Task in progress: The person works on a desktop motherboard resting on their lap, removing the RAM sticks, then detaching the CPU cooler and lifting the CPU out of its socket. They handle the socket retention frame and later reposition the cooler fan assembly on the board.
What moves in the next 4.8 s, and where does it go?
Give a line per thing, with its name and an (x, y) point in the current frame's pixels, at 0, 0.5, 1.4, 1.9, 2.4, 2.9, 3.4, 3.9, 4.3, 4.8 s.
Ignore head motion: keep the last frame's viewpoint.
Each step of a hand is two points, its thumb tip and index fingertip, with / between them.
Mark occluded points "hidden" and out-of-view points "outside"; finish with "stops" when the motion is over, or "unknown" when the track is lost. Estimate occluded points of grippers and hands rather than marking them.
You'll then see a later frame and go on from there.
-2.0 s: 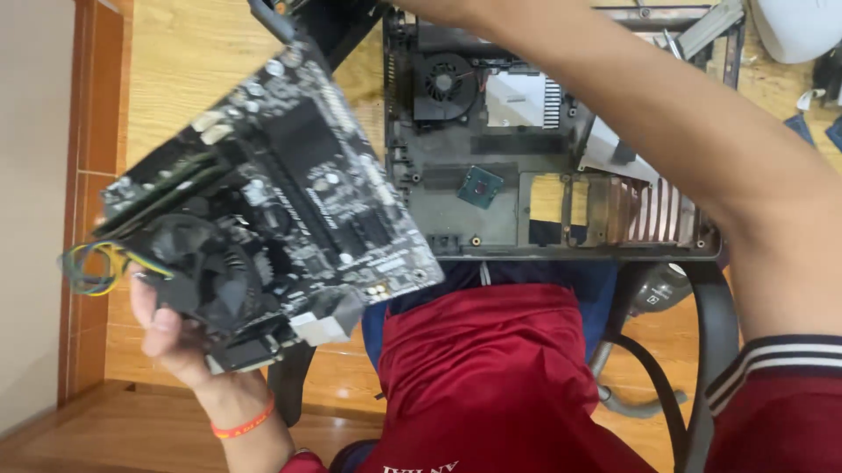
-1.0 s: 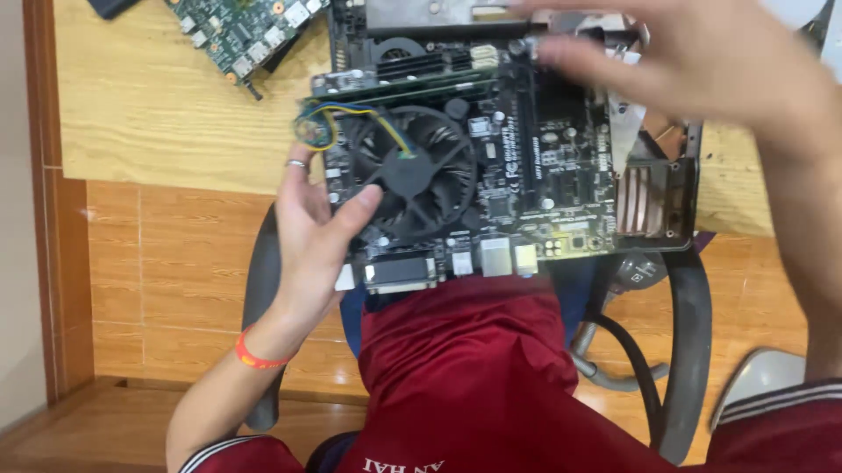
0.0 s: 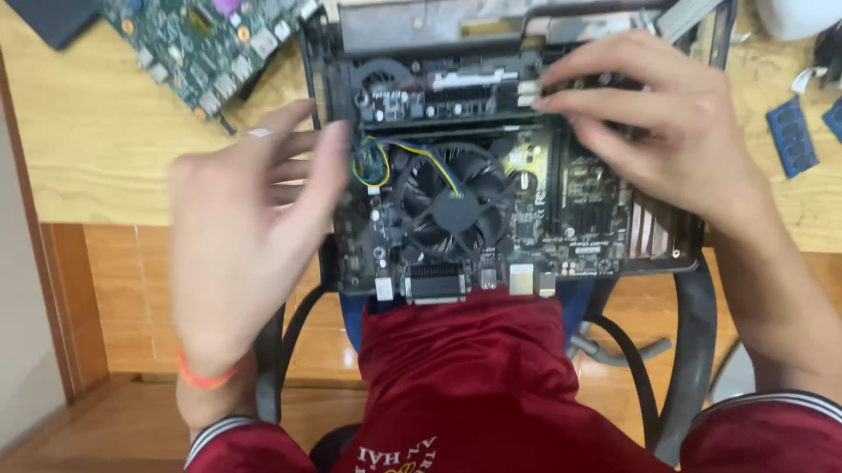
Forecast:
left hand: (351, 135)/(327, 107) (383, 186)/(416, 130) (377, 170)/(374, 115) (372, 183)/(353, 129) (359, 203)/(360, 177) (344, 197)/(346, 151) (336, 176)/(351, 119) (332, 174)/(345, 112) (334, 174)/(349, 113) (336, 157)/(345, 112)
right hand: (567, 115)/(548, 97) (526, 159)/(479, 134) (540, 138)/(519, 105) (562, 123)/(547, 100) (567, 128)/(549, 98) (577, 126)/(553, 103) (566, 132)/(545, 100) (568, 145)/(545, 107) (576, 132)/(552, 109) (595, 109)/(569, 92)

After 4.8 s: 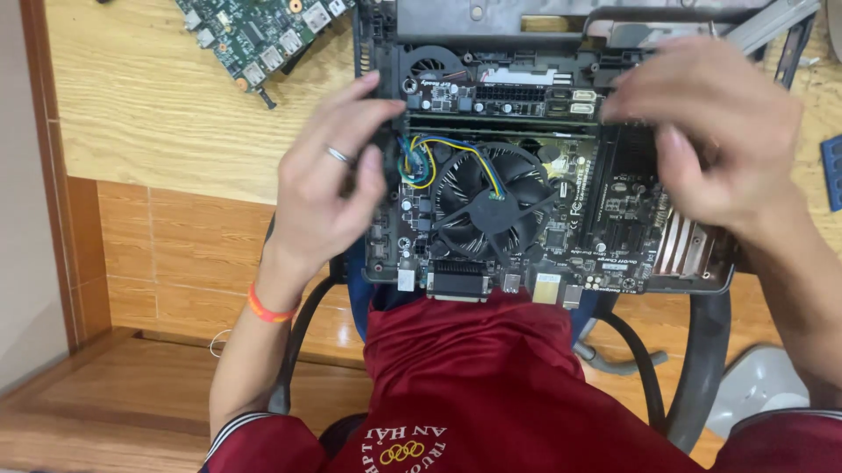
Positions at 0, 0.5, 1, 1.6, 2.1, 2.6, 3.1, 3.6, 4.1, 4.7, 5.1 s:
pair of green RAM sticks: (501, 124) (501, 124) (501, 124) (501, 124) (501, 124) (501, 124) (501, 124) (487, 118) (485, 111) (505, 103) (483, 96)
left hand: (367, 144)/(382, 98) (386, 84)/(366, 48) (385, 92)/(369, 50) (371, 95)/(371, 74) (383, 113)/(378, 84) (376, 110)/(371, 89) (375, 108)/(373, 91) (386, 135)/(376, 126) (391, 124)/(388, 111) (383, 119)/(369, 110) (361, 105)/(348, 85)
right hand: (654, 115)/(626, 92) (599, 100)/(597, 58) (602, 110)/(587, 75) (606, 117)/(588, 68) (587, 130)/(574, 61) (593, 126)/(570, 66) (597, 119)/(555, 61) (581, 130)/(598, 109) (576, 129)/(587, 111) (621, 116)/(636, 102) (600, 86)/(621, 32)

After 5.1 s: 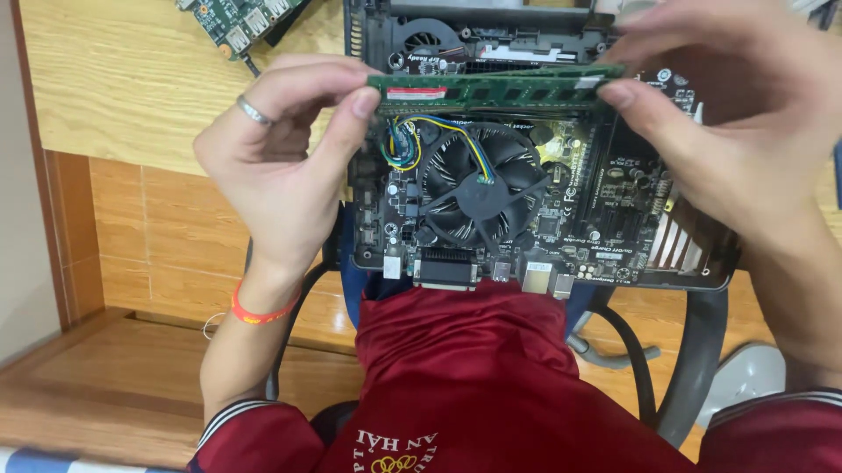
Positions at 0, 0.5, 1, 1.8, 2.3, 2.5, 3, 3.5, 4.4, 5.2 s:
black CPU cooler fan with heatsink: (483, 192) (483, 192) (483, 192) (483, 192) (483, 192) (483, 192) (483, 192) (483, 192) (498, 178) (496, 182)
left hand: (368, 96)/(356, 74) (391, 118)/(392, 99) (398, 174)/(391, 154) (425, 147)/(402, 134) (427, 143)/(415, 113) (436, 140)/(432, 112) (432, 129)/(418, 104) (410, 215)/(378, 179) (433, 261)/(419, 243) (438, 251)/(419, 189)
right hand: (612, 85)/(637, 29) outside/(735, 18) (834, 29)/outside (568, 163)/(564, 135) (569, 153)/(564, 127) (568, 155)/(565, 129) (564, 156)/(560, 128) (582, 254)/(615, 234) (523, 262)/(563, 254) (574, 189)/(557, 135)

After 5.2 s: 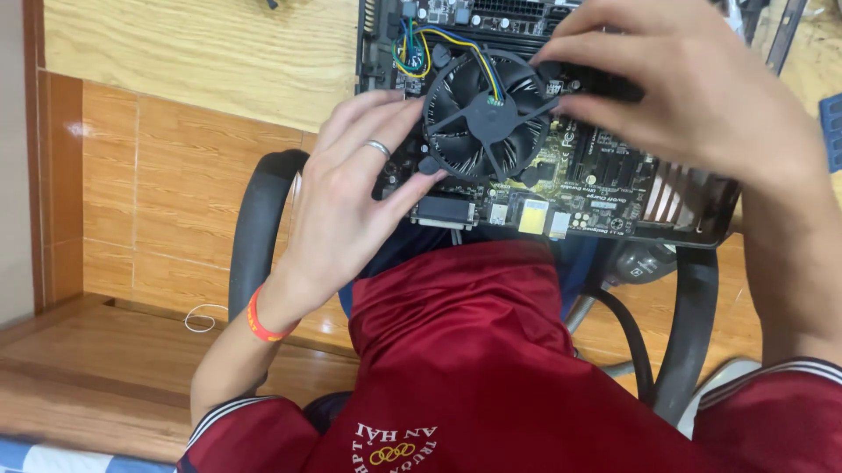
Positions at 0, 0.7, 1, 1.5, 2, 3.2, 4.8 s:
black CPU cooler fan with heatsink: (489, 117) (479, 106) (470, 104) (417, 114) (322, 133) (215, 62) (177, 47)
left hand: (433, 178)/(417, 104) (421, 161)/(416, 104) (393, 150)/(389, 89) (310, 138)/(369, 152) (208, 106)/(314, 80) (119, 74)/(213, 63) (215, 79)/(76, 27)
right hand: (563, 116)/(546, 55) (576, 75)/(581, 46) (581, 60)/(580, 37) (524, 64)/(530, 84) (412, 97)/(413, 87) (402, 82)/(400, 43) (499, 34)/(476, 24)

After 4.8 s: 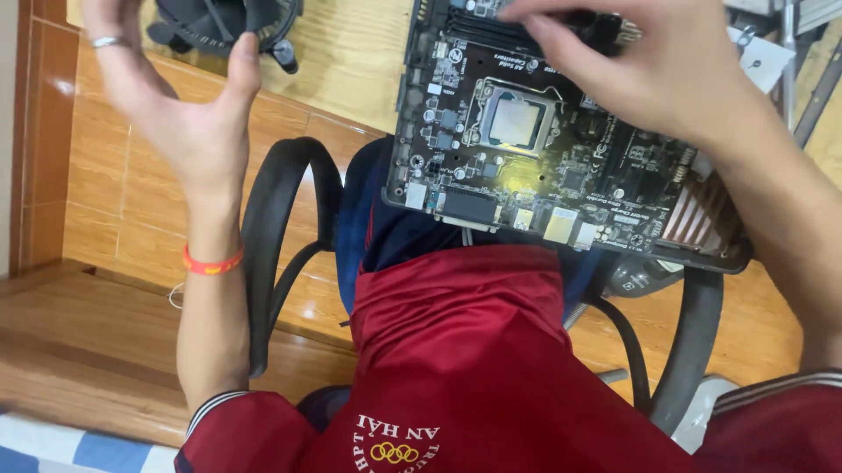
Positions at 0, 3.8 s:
black CPU cooler fan with heatsink: (224, 16) (242, 29)
left hand: (252, 54)/outside (535, 140)/(539, 8)
right hand: (562, 36)/(540, 23) (549, 88)/(586, 22)

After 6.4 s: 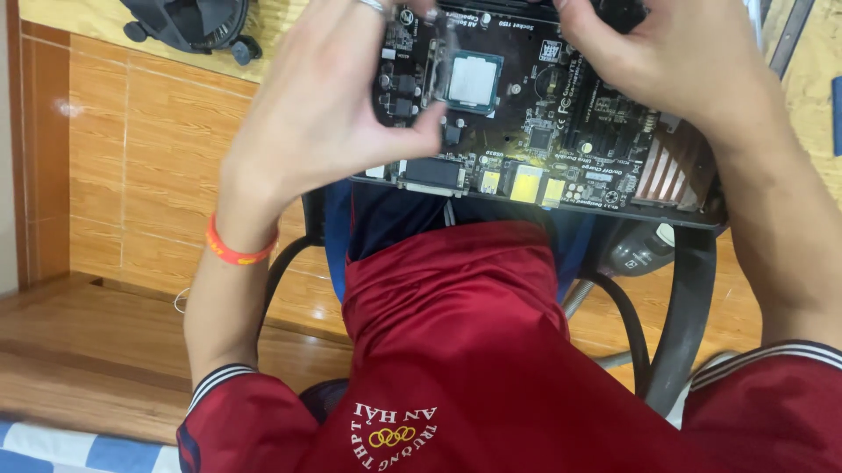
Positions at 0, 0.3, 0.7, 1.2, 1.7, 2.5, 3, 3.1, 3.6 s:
square CPU chip: (472, 81) (472, 81) (472, 81) (484, 85) (477, 109) (471, 132) (467, 128) (465, 122) (450, 102)
metal socket retention frame: (437, 72) (401, 58) hidden hidden hidden hidden hidden hidden hidden
left hand: (429, 112)/(400, 7) (380, 94)/outside (491, 108)/(491, 56) (473, 109)/(473, 63) (467, 118)/(458, 99) (459, 156)/(471, 105) (453, 147)/(449, 115) (452, 141)/(441, 113) (441, 116)/(424, 92)

